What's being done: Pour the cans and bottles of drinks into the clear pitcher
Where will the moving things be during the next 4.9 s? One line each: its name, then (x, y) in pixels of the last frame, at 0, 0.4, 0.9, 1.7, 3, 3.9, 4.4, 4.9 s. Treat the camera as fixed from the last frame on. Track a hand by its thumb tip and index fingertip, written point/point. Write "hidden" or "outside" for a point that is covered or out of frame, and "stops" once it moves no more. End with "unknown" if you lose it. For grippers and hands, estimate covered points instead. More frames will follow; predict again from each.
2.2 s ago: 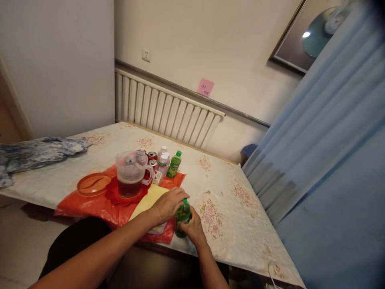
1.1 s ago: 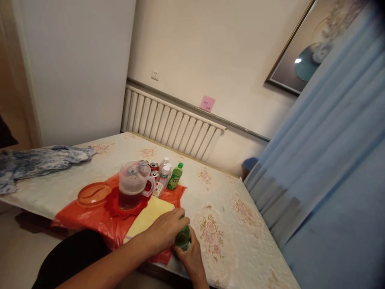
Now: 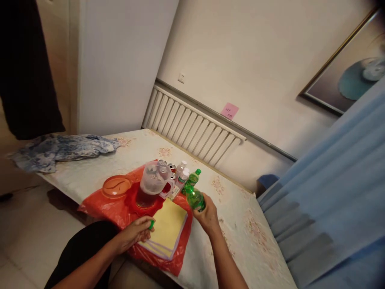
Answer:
green plastic tea bottle: (195, 199) (190, 179) (187, 171) (184, 165) (183, 166) (186, 175) (180, 216) (182, 228)
green bottle cap: (152, 224) (148, 226) (147, 227) (148, 226) (148, 226) (148, 228) (164, 205) (173, 215)
left hand: (152, 221)/(153, 222) (148, 226)/(152, 222) (147, 227)/(151, 223) (148, 227)/(151, 222) (147, 228)/(151, 222) (149, 228)/(151, 223) (164, 210)/(165, 202) (171, 219)/(175, 211)
right hand: (196, 207)/(197, 193) (190, 182)/(189, 171) (185, 175)/(183, 166) (179, 165)/(178, 163) (178, 166)/(176, 164) (182, 179)/(182, 169) (181, 226)/(180, 209) (183, 239)/(184, 220)

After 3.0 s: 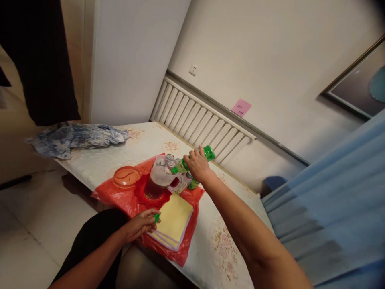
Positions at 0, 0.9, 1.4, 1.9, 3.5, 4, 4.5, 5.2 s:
green plastic tea bottle: (194, 161) (195, 171) (189, 211) (189, 222) (198, 185) stops
green bottle cap: (157, 218) (157, 219) (174, 199) (183, 210) (205, 176) stops
left hand: (156, 219)/(159, 213) (158, 220)/(160, 214) (174, 204)/(174, 196) (181, 213)/(185, 205) (169, 217)/(170, 218) stops
right hand: (189, 161)/(187, 159) (192, 175)/(192, 165) (190, 220)/(188, 204) (191, 232)/(192, 215) (194, 188)/(199, 184) (196, 191)/(203, 186) (204, 241)/(200, 242) (202, 249)/(197, 254)

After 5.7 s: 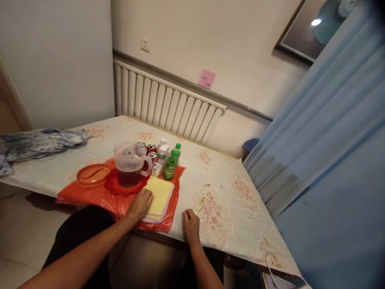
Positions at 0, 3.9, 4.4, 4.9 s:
left hand: (153, 195)/(153, 198) (163, 187)/(161, 197) stops

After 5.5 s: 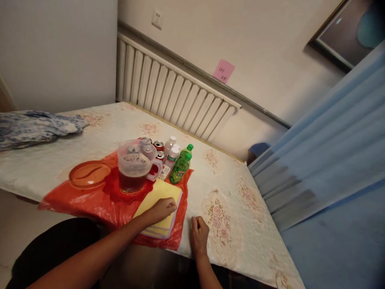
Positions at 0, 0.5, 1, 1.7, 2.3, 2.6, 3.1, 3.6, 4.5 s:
green plastic tea bottle: (180, 169) (180, 169) (180, 169) (180, 169) (180, 169) (180, 170) (181, 180) (173, 196) (164, 220)
green bottle cap: (188, 156) (188, 156) (188, 156) (188, 156) (188, 156) (189, 158) (195, 164) (181, 175) (175, 185)
left hand: (176, 207)/(173, 210) (172, 204)/(172, 205) (167, 204)/(170, 203) (163, 205)/(166, 204) (162, 202)/(165, 202) (163, 204)/(166, 202) (166, 200)/(168, 184) (165, 211)/(170, 197) (147, 237)/(163, 219)
right hand: (194, 217)/(194, 228) (192, 219)/(192, 229) (191, 219)/(192, 229) (190, 218)/(191, 229) (185, 171)/(195, 165) (179, 168)/(186, 165) (182, 178)/(189, 172) (182, 181)/(188, 171) (179, 185)/(182, 183)

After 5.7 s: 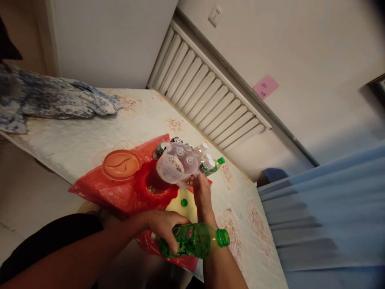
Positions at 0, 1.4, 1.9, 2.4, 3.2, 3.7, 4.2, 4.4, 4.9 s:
green plastic tea bottle: (191, 241) (198, 208) (184, 179) (179, 177) stops
clear plastic pitcher: (171, 168) (261, 225) (242, 214) (229, 203) (223, 198) stops
left hand: (174, 260)/(188, 238) (185, 225)/(199, 205) (175, 193)/(181, 178) (168, 191)/(174, 179) (166, 192)/(172, 181) stops
right hand: (200, 172)/(193, 182) (308, 226)/(317, 249) (283, 209)/(289, 230) (266, 190)/(272, 210) (252, 178)/(259, 196) (247, 177)/(255, 194) (246, 174)/(256, 191) stops

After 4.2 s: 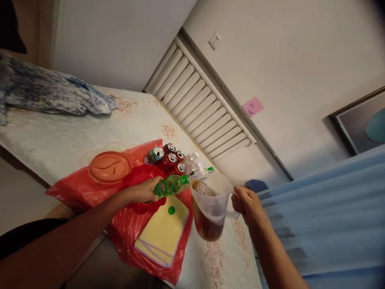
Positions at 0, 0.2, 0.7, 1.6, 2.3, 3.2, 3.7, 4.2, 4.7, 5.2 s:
green plastic tea bottle: (170, 185) (170, 186) (170, 186) (170, 186) (170, 186) (170, 186) (170, 186) (156, 167) (139, 143) (133, 141)
clear plastic pitcher: (210, 206) (210, 206) (210, 206) (210, 206) (210, 206) (210, 206) (209, 206) (202, 207) (181, 186) (163, 171)
right hand: (234, 185)/(241, 202) (234, 184)/(241, 200) (233, 183)/(241, 199) (233, 183)/(241, 198) (232, 182)/(241, 197) (232, 182)/(242, 197) (232, 183)/(241, 198) (233, 194)/(237, 211) (218, 185)/(218, 199) (190, 178)/(188, 190)

